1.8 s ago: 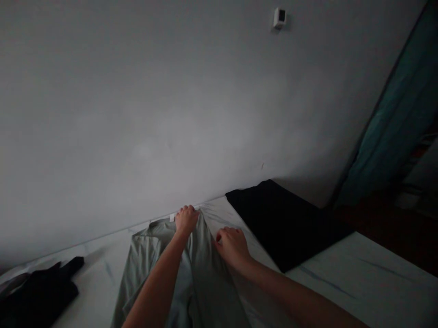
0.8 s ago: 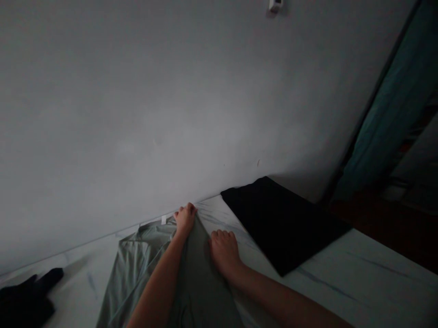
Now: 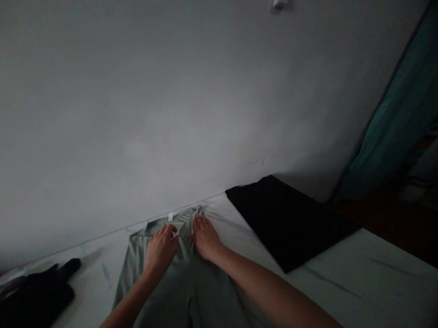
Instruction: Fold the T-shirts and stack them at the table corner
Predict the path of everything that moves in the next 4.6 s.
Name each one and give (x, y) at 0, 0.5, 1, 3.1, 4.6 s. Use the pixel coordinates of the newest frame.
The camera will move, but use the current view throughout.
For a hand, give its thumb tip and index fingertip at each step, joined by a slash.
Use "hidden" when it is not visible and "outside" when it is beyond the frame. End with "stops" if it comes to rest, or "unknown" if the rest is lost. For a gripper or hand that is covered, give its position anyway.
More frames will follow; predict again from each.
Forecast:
light green T-shirt: (183, 278) (179, 315) (176, 319) outside outside
left hand: (175, 236)/(177, 234) (143, 291)/(139, 288) (137, 289)/(134, 295) (249, 273)/(230, 249) outside
right hand: (191, 234)/(193, 220) (188, 225)/(194, 212) (193, 223)/(194, 213) outside (186, 228)/(193, 216)

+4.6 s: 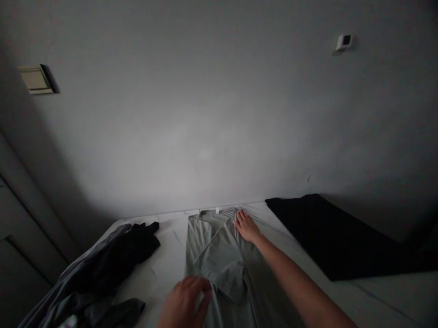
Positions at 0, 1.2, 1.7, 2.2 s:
light green T-shirt: (229, 278) (227, 274) (225, 290) (223, 300)
left hand: (203, 295)/(210, 295) (208, 240)/(207, 239) (196, 257)/(197, 251) (198, 281)/(193, 257)
right hand: (232, 220)/(236, 212) (233, 221)/(233, 213) (208, 222)/(211, 222) (208, 221)/(209, 221)

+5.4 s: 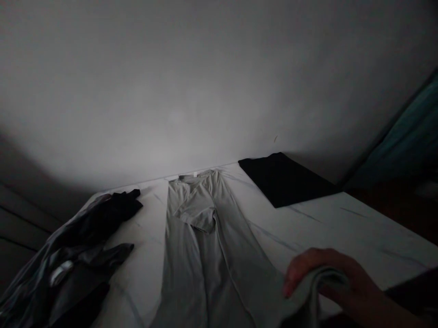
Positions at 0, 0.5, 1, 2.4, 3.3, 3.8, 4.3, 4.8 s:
light green T-shirt: (209, 260) (200, 205) (199, 207) (198, 208) (205, 229) (211, 239) (209, 232) (208, 235)
right hand: (313, 284)/(288, 283) (218, 163)/(217, 166) (213, 171)/(214, 172) (219, 204)/(222, 192) (260, 249)/(243, 243) (235, 204)/(230, 202) (223, 191)/(222, 189) (222, 191)/(221, 189)

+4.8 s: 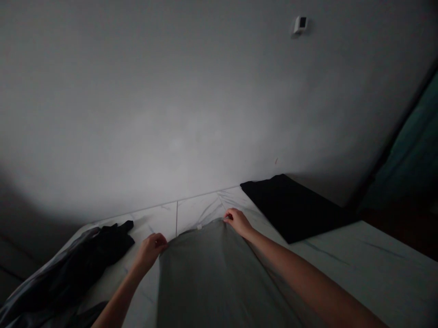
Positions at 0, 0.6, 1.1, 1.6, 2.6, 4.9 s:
light green T-shirt: (212, 282) (217, 292) (213, 282) (214, 250) (421, 197) (289, 205)
left hand: (165, 246)/(165, 246) (190, 230)/(188, 224) (173, 245)/(168, 241) (175, 231)/(169, 228) (396, 127)/(352, 136) (283, 226)/(282, 224)
right hand: (225, 221)/(225, 219) (273, 273)/(267, 258) (227, 223)/(229, 218) (234, 214)/(241, 211) outside/(426, 105) (332, 207)/(334, 207)

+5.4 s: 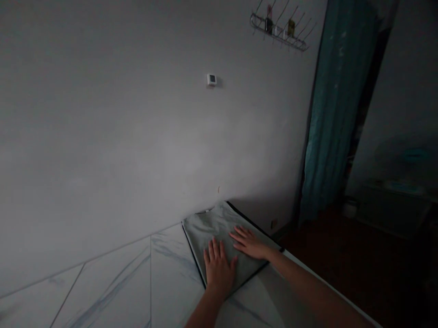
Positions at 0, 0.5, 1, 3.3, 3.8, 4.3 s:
left hand: (233, 256)/(222, 242) (214, 231)/(210, 221) (216, 233)/(209, 223) unknown
right hand: (233, 246)/(229, 234) (224, 221)/(223, 214) (218, 215)/(217, 208) unknown

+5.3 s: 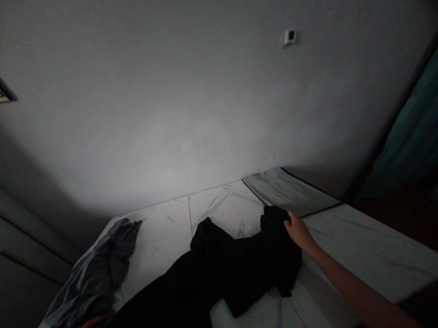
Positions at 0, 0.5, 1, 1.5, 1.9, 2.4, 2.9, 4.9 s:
black T-shirt: (213, 270) (225, 264) (240, 243) (246, 209) (167, 160) (144, 142) (168, 142) hidden

